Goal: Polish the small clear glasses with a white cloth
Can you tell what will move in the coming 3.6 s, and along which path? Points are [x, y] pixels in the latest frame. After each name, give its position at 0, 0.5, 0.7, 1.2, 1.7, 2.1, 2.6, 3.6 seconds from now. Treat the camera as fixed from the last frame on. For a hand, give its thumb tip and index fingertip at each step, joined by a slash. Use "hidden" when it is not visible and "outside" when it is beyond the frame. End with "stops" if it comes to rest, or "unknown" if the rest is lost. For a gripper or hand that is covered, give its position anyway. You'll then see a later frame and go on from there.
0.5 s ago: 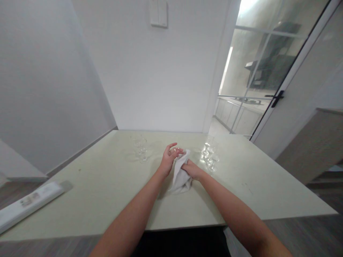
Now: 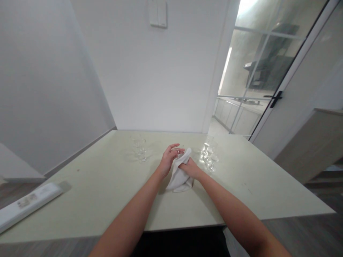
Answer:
white cloth: [180, 174] [179, 175] [179, 174] [179, 175] [181, 170] [180, 178] [178, 182] [181, 185]
small clear stemmed glass: [177, 156] [176, 155] [175, 155] [175, 154] [170, 148] [180, 153] [186, 144] [195, 146]
left hand: [178, 151]/[179, 146] [175, 149]/[178, 146] [178, 150]/[177, 146] [181, 151]/[179, 148] [168, 145]/[169, 141] [185, 156]/[181, 145] [194, 141]/[186, 136] [202, 143]/[195, 138]
right hand: [176, 163]/[174, 159] [175, 163]/[173, 159] [176, 163]/[173, 160] [176, 160]/[173, 158] [186, 153]/[180, 154] [181, 157]/[179, 156] [175, 168]/[173, 168] [173, 167]/[170, 165]

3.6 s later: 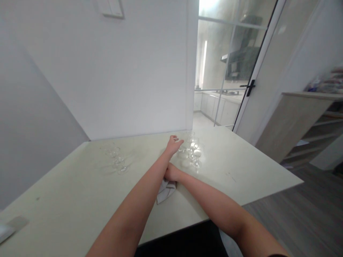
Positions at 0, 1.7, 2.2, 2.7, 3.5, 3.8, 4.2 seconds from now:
white cloth: [166, 189] hidden hidden [166, 179] [163, 169] [159, 168] [162, 168]
small clear stemmed glass: [118, 163] [115, 156] [125, 155] [161, 166] [158, 164] [155, 161] [157, 161]
left hand: [184, 141]/[177, 137] [123, 152]/[99, 153] [131, 155]/[114, 149] [162, 173]/[164, 157] [145, 157]/[145, 165] [141, 155]/[140, 163] [146, 158]/[146, 163]

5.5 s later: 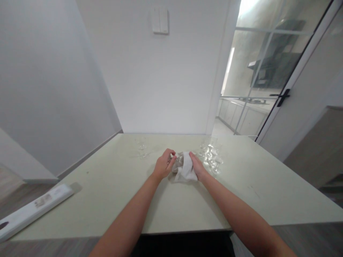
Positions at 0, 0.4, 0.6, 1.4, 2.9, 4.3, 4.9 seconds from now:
small clear stemmed glass: [179, 161] [177, 160] [177, 160] [174, 161] [180, 166] [180, 156] [187, 155]
left hand: [175, 157]/[175, 155] [171, 152]/[171, 157] [171, 154]/[171, 149] [169, 152]/[170, 156] [175, 155]/[176, 158] [163, 149]/[167, 153] [180, 157]/[179, 161]
right hand: [190, 153]/[186, 155] [184, 161]/[185, 152] [185, 158]/[185, 154] [180, 168]/[180, 155] [184, 168]/[185, 167] [188, 158]/[185, 157] [186, 157]/[187, 155]

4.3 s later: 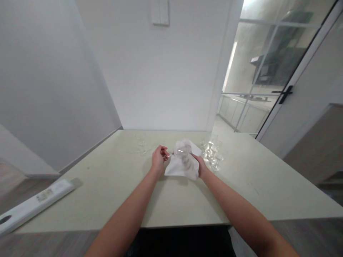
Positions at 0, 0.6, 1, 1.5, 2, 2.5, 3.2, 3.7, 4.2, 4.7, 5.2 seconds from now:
white cloth: [183, 163] [187, 160] [181, 166] [184, 172] [187, 172] [182, 167] [184, 166] [182, 172] [182, 172] [181, 200] [183, 202]
small clear stemmed glass: [180, 153] [187, 152] [178, 155] [177, 154] [179, 155] [177, 156] [168, 148] [178, 155] [178, 154] [175, 151] [186, 155]
left hand: [163, 146]/[167, 150] [180, 153]/[179, 157] [178, 154]/[176, 149] [178, 154]/[178, 147] [178, 155]/[180, 148] [183, 161]/[181, 152] [158, 142]/[160, 140] [174, 150]/[174, 142] [178, 153]/[178, 144] [176, 149]/[173, 143] [185, 161]/[184, 154]
right hand: [188, 154]/[184, 154] [186, 153]/[187, 152] [178, 164]/[176, 158] [180, 163]/[178, 163] [180, 166]/[177, 163] [176, 167]/[173, 162] [186, 152]/[183, 155] [180, 161]/[179, 158] [181, 158]/[181, 156] [176, 189]/[173, 187] [174, 195]/[171, 192]

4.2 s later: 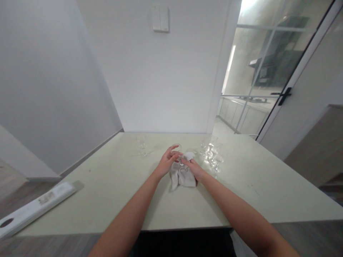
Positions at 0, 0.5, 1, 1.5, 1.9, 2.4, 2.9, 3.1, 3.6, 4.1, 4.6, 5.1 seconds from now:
white cloth: [183, 174] [182, 202] [183, 204] [185, 205] [186, 205] [186, 206] [186, 204] [186, 204] [185, 204] [186, 204] [185, 204] [176, 179]
small clear stemmed glass: [179, 156] [175, 153] [187, 157] [198, 157] [201, 155] [204, 155] hidden hidden hidden hidden hidden hidden
small clear stemmed glass: [143, 148] [143, 148] [143, 148] [143, 148] [143, 148] [143, 148] [143, 148] [143, 148] [143, 148] [148, 147] [153, 144] [154, 150]
left hand: [179, 155]/[178, 146] [177, 151]/[174, 145] [186, 163]/[184, 156] [192, 173]/[196, 168] [198, 173]/[201, 165] [198, 172]/[202, 164] [190, 163]/[192, 152] [164, 144]/[156, 134] [148, 147]/[139, 145] [152, 145]/[146, 141] [157, 147]/[152, 141] [156, 146]/[155, 143]
right hand: [181, 159]/[181, 158] [176, 191]/[173, 189] [175, 197]/[172, 195] [176, 196]/[172, 191] [176, 197]/[173, 193] [177, 197]/[175, 190] [175, 197]/[172, 195] [175, 196]/[173, 196] [176, 195]/[174, 195] [176, 196]/[174, 196] [176, 195]/[174, 195] [182, 158]/[175, 165]

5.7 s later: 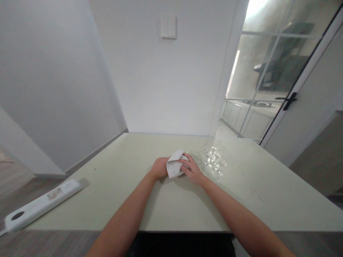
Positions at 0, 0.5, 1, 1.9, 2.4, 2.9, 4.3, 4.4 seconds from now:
white cloth: [176, 164] [180, 163] [179, 163] [194, 156] [193, 160] [188, 165] [187, 171] [188, 168]
small clear stemmed glass: [172, 164] [172, 162] [172, 162] [178, 156] [181, 160] [181, 162] [178, 161] [177, 161]
left hand: [174, 168]/[175, 165] [173, 164]/[175, 157] [173, 164]/[174, 158] [177, 161]/[172, 153] [181, 168]/[178, 157] [182, 169]/[179, 159] [178, 159]/[178, 158] [178, 160]/[177, 157]
right hand: [182, 166]/[178, 160] [185, 166]/[184, 153] [185, 163]/[183, 152] [203, 150]/[197, 148] [200, 151]/[190, 152] [190, 158]/[186, 153] [186, 161]/[189, 154] [189, 158]/[191, 153]

